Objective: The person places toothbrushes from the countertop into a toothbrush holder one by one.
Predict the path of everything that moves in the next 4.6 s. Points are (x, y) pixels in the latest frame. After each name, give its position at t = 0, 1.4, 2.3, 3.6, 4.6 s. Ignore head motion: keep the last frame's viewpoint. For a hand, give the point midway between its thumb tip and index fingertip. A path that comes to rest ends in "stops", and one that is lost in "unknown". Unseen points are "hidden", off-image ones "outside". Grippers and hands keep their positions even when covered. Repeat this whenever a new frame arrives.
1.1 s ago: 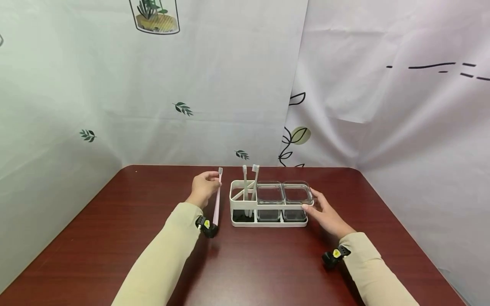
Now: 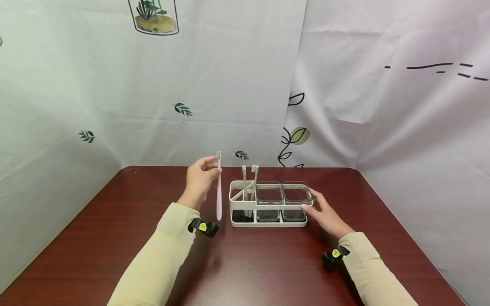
pink toothbrush: (219, 187) (232, 170) (245, 175) (250, 198) hidden
left hand: (214, 164) (222, 151) (239, 158) (248, 178) unknown

